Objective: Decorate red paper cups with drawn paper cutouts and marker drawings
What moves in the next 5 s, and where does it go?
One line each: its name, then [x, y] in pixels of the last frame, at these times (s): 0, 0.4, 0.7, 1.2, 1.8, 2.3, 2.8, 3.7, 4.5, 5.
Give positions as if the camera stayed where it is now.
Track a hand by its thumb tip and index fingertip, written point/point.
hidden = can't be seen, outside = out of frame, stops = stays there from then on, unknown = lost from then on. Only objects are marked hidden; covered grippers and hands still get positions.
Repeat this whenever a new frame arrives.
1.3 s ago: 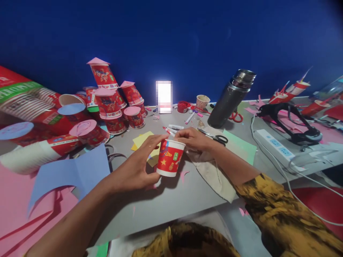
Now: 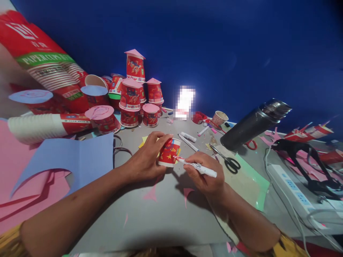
white marker with red tip: [196, 167] [196, 167] [195, 167] [195, 167] [195, 168] [195, 168] [196, 170] [201, 167] [203, 169] [204, 168]
left hand: [162, 164]/[173, 137] [163, 164]/[174, 137] [165, 164]/[175, 137] [163, 164]/[175, 137] [166, 164]/[175, 138] [165, 164]/[174, 137] [167, 163]/[174, 137] stops
right hand: [187, 165]/[185, 166] [186, 165]/[184, 166] [186, 165]/[183, 166] [185, 165]/[183, 166] [186, 166]/[183, 168] [186, 166]/[183, 168] [185, 167]/[184, 169] [192, 162]/[189, 167] [194, 165]/[193, 171] [196, 164]/[193, 169]

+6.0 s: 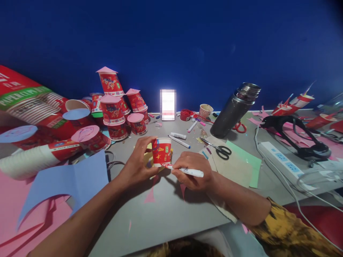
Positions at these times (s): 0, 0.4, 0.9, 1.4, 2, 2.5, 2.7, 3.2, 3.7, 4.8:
white marker with red tip: [185, 171] [185, 169] [186, 167] [188, 163] [192, 150] [189, 161] [185, 165] [185, 164] [186, 164] [187, 162]
right hand: [173, 172]/[172, 173] [174, 169]/[174, 173] [177, 166]/[176, 170] [180, 162]/[180, 168] [184, 150]/[184, 152] [178, 161]/[177, 162] [175, 165]/[173, 166] [174, 163]/[174, 166] [176, 163]/[174, 165] [178, 161]/[178, 165]

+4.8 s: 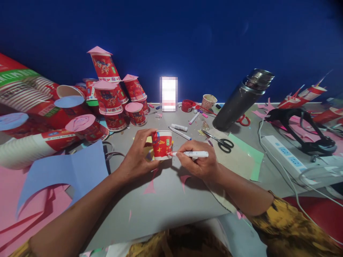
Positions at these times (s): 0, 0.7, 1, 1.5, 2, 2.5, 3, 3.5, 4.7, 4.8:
red patterned paper cup: [162, 145] [162, 145] [162, 145] [161, 144] [162, 141] [156, 137] [156, 138] [149, 133] [155, 142] [155, 143]
white marker with red tip: [189, 154] [189, 155] [190, 155] [190, 154] [197, 136] [175, 135] [174, 139] [170, 145] stops
white marker with blue end: [180, 133] [180, 133] [180, 133] [180, 133] [180, 133] [180, 133] [180, 133] [180, 131] [150, 154] [147, 155]
left hand: [161, 157]/[159, 132] [161, 157]/[159, 132] [162, 158]/[159, 132] [162, 157]/[158, 132] [161, 154]/[155, 130] [158, 150]/[149, 127] [157, 149]/[148, 125] [154, 142]/[141, 122] [154, 154]/[154, 129] [157, 155]/[155, 129]
right hand: [179, 153]/[178, 157] [179, 153]/[179, 158] [179, 153]/[178, 159] [179, 153]/[179, 158] [188, 138]/[184, 134] [180, 151]/[170, 140] [175, 154]/[172, 146] [180, 136]/[182, 134] [173, 152]/[170, 151] [172, 153]/[169, 151]

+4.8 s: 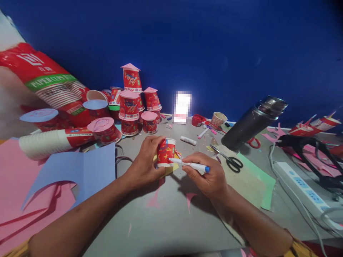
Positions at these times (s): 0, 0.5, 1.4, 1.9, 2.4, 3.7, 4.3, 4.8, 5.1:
white marker with blue end: hidden [188, 164] [202, 162] [208, 159] [216, 158] [224, 159] [227, 163] hidden hidden
right hand: [185, 165]/[182, 163] [183, 166]/[181, 164] [187, 163]/[184, 162] [188, 161]/[186, 160] [189, 161]/[187, 159] [192, 160]/[190, 161] [192, 162]/[190, 164] [183, 173]/[182, 171] [188, 168]/[185, 168]

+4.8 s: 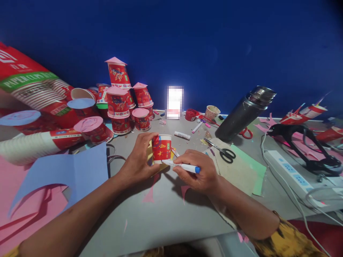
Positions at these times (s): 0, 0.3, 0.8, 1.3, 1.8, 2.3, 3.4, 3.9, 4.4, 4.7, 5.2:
red patterned paper cup: [162, 149] [161, 148] [162, 149] [163, 149] [163, 150] [163, 150] [166, 148] [167, 146] [175, 148] [174, 157] [177, 161]
white marker with blue end: [181, 166] [185, 162] [184, 162] [186, 161] [187, 157] [188, 159] [189, 138] [183, 139] [192, 165] hidden hidden
left hand: [157, 160]/[160, 135] [158, 163]/[160, 135] [158, 162]/[161, 136] [159, 163]/[161, 136] [159, 163]/[162, 137] [161, 164]/[162, 138] [168, 161]/[158, 137] [168, 162]/[159, 138] [156, 156]/[159, 132] [156, 165]/[176, 153] [161, 167]/[182, 154]
right hand: [174, 168]/[173, 166] [179, 163]/[176, 163] [179, 162]/[177, 162] [180, 160]/[178, 162] [182, 158]/[178, 158] [182, 159]/[179, 161] [173, 160]/[180, 134] [171, 167]/[177, 133] [192, 147]/[177, 143] [188, 150]/[181, 156] [189, 149]/[184, 158]

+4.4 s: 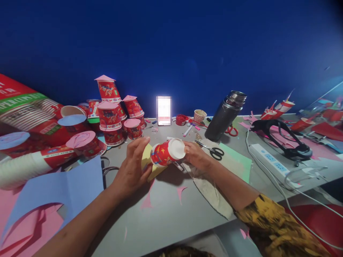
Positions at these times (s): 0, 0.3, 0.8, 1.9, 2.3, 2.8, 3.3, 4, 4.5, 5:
red patterned paper cup: [167, 153] [167, 161] [169, 164] [156, 161] [158, 162] [159, 161] stops
white marker with blue end: [184, 166] hidden hidden [184, 153] stops
left hand: [151, 163]/[150, 139] [151, 171]/[167, 156] [155, 172]/[171, 156] [158, 176]/[151, 138] [158, 173]/[155, 141] [156, 172]/[156, 142] [157, 173]/[158, 144] stops
right hand: [181, 149]/[169, 148] [178, 152]/[173, 159] [178, 152]/[176, 160] [180, 154]/[178, 153] stops

